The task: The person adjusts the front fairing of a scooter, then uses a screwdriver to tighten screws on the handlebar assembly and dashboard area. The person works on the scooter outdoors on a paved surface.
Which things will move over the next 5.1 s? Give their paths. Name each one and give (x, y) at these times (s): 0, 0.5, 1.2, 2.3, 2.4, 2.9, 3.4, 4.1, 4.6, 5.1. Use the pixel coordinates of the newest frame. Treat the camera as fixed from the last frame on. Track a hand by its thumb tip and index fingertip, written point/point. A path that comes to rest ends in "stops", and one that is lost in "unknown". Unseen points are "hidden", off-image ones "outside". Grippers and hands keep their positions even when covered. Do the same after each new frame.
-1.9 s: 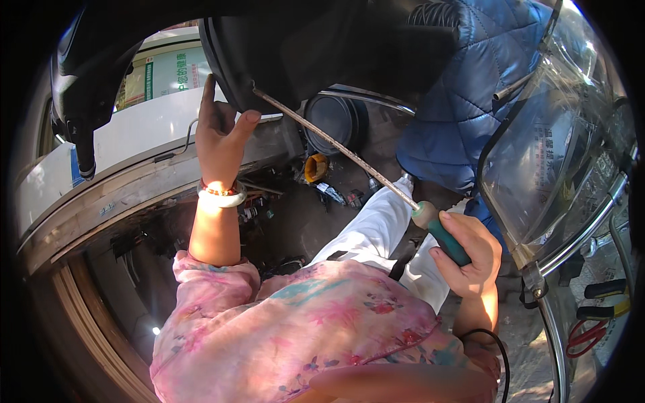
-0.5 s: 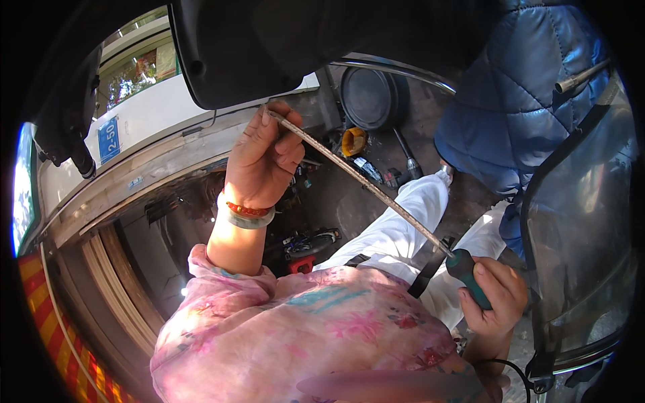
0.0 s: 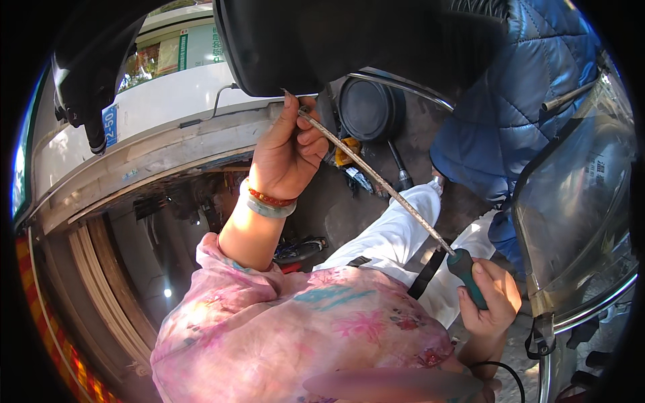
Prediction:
long green-handled screwdriver: (413, 212) (417, 217) (407, 187) (411, 169) (421, 147) (410, 139) (419, 115) (431, 135) (438, 137) (423, 137)
left hand: (281, 98)/(303, 101) (276, 97)/(302, 98) (273, 81)/(301, 66) (294, 84)/(226, 49) (291, 78)/(228, 46) stops
right hand: (463, 289)/(474, 265) (463, 303)/(476, 280) (460, 281)/(470, 254) (490, 289)/(512, 209) (501, 285)/(517, 219) (559, 350)/(605, 182) (582, 253)/(601, 181) unknown

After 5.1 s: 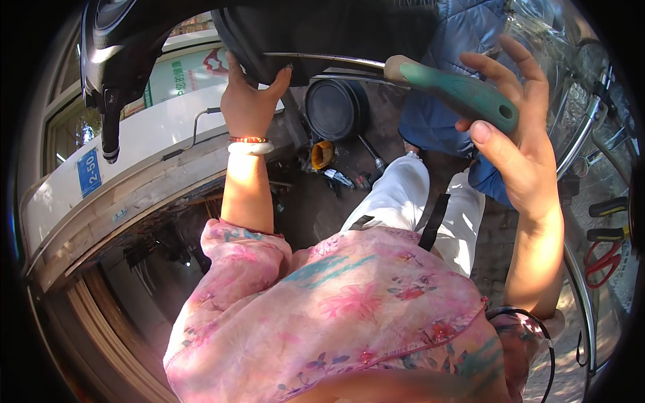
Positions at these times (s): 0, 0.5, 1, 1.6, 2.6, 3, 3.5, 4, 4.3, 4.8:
long green-handled screwdriver: (398, 69) (412, 70) (402, 64) (399, 64) (393, 61) (387, 66) (388, 60) (391, 61) (378, 68) (459, 139)
left hand: (289, 72)/(228, 59) (280, 71)/(227, 55) (282, 73)/(229, 57) (286, 72)/(229, 57) (287, 79)/(230, 60) (238, 57)/(249, 55) (240, 61)/(240, 54) (246, 61)/(243, 55) (245, 61)/(241, 55) (295, 107)/(306, 100)
right hand: (497, 97)/(485, 54) (467, 106)/(484, 57) (494, 86)/(470, 55) (508, 89)/(490, 41) (485, 78)/(475, 53) (482, 89)/(465, 73) (497, 69)/(470, 73) (501, 63)/(469, 59) (465, 95)/(459, 77) (511, 212)/(512, 178)

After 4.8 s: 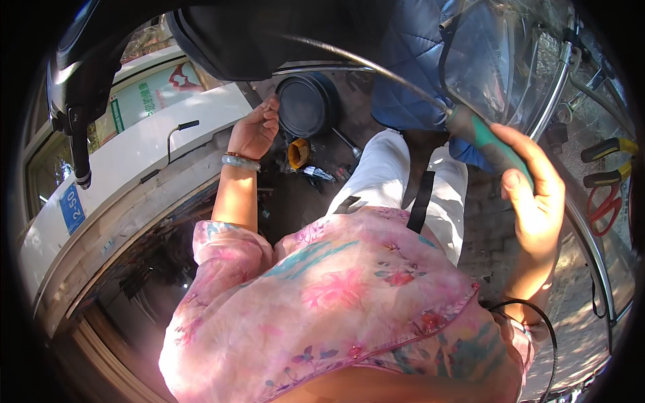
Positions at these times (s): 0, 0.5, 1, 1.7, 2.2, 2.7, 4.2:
long green-handled screwdriver: (433, 101) (401, 144) (385, 130) (380, 122) (376, 113) (371, 100) (374, 99)
left hand: (261, 104)/(271, 95) (296, 86)/(307, 80) (285, 73)/(297, 70) (281, 74)/(291, 71) (267, 75)/(277, 66) (258, 78)/(264, 66) (274, 72)/(294, 70)
right hand: (503, 168)/(497, 134) (462, 201)/(462, 176) (434, 175)/(435, 156) (431, 165)/(432, 146) (420, 148)/(418, 127) (418, 131)/(413, 112) (451, 102)/(415, 102)

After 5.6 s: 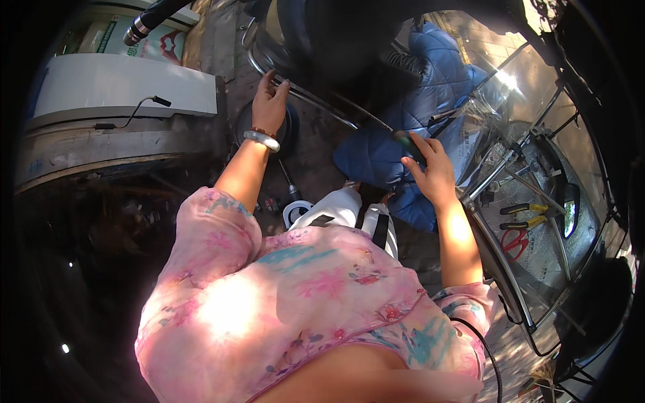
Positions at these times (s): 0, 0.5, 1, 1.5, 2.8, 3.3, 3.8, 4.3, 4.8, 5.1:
long green-handled screwdriver: (383, 124) (385, 116) (358, 151) (263, 25) outside outside (323, 19) (305, 9) outside outside
left hand: (289, 83)/(285, 77) (304, 81)/(300, 57) (246, 130)/(252, 124) (192, 143)/(196, 139) (199, 0)/outside unknown
right hand: (409, 154)/(416, 131) (411, 143)/(418, 130) (385, 185)/(390, 176) (273, 55)/(279, 60) (325, 7)/(332, 15) outside (298, 19)/(296, 28) (286, 8)/(283, 15) outside outside

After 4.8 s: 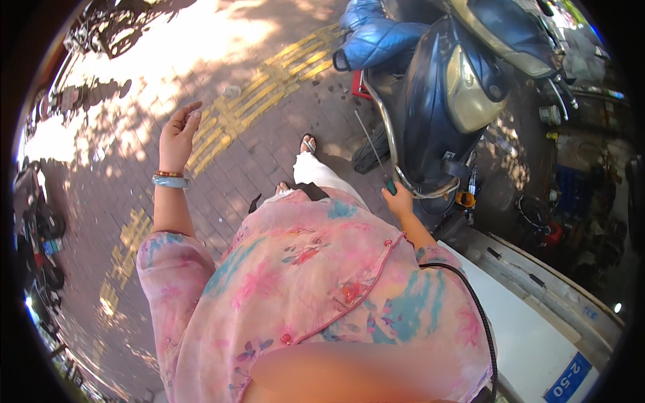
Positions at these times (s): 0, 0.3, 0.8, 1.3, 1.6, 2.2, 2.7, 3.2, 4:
long green-handled screwdriver: (376, 153) (389, 113) (424, 115) (379, 131) (379, 134) (372, 156) (395, 138) (415, 36) (410, 11)
scooter handlebar assembly: (504, 35) (504, 35) (504, 35) (478, 37) (486, 30) (514, 41) (512, 32) stops
left hand: (198, 112)/(200, 103) outside outside outside outside (523, 46)/(517, 45) (424, 29)/(431, 37) outside outside
right hand: (383, 188)/(391, 186) (394, 148)/(401, 148) (408, 142)/(414, 146) (341, 132)/(342, 142) (338, 138)/(339, 147) (336, 164)/(336, 171) (357, 151)/(359, 158) (381, 38)/(385, 43) (395, 19)/(401, 22)

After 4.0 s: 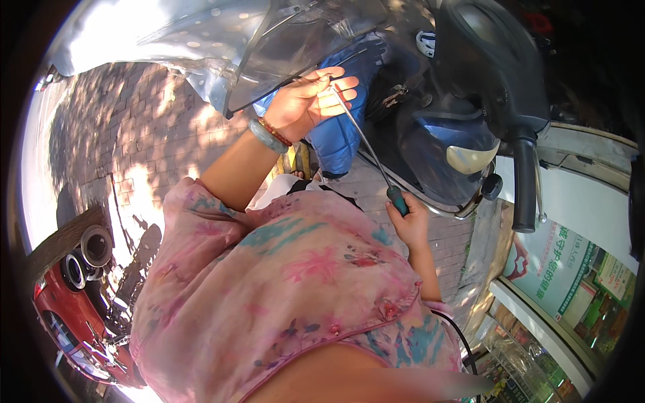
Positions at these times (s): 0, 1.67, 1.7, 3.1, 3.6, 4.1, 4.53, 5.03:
long green-handled screwdriver: (371, 151) hidden hidden (341, 138) (333, 124) (338, 115) (343, 104) (333, 98)
left hand: (324, 75)/(342, 71) (389, 96)/(395, 100) (390, 100)/(396, 103) (296, 117)/(299, 125) (298, 105)/(301, 112) (303, 96)/(308, 101) (310, 81)/(315, 86) (305, 76)/(315, 74)
right hand: (389, 204)/(394, 197) (315, 140)/(319, 135) (315, 141)/(319, 134) (330, 118)/(322, 120) (346, 118)/(335, 121) (351, 116)/(344, 114) (365, 107)/(351, 109) (419, 151)/(438, 144)

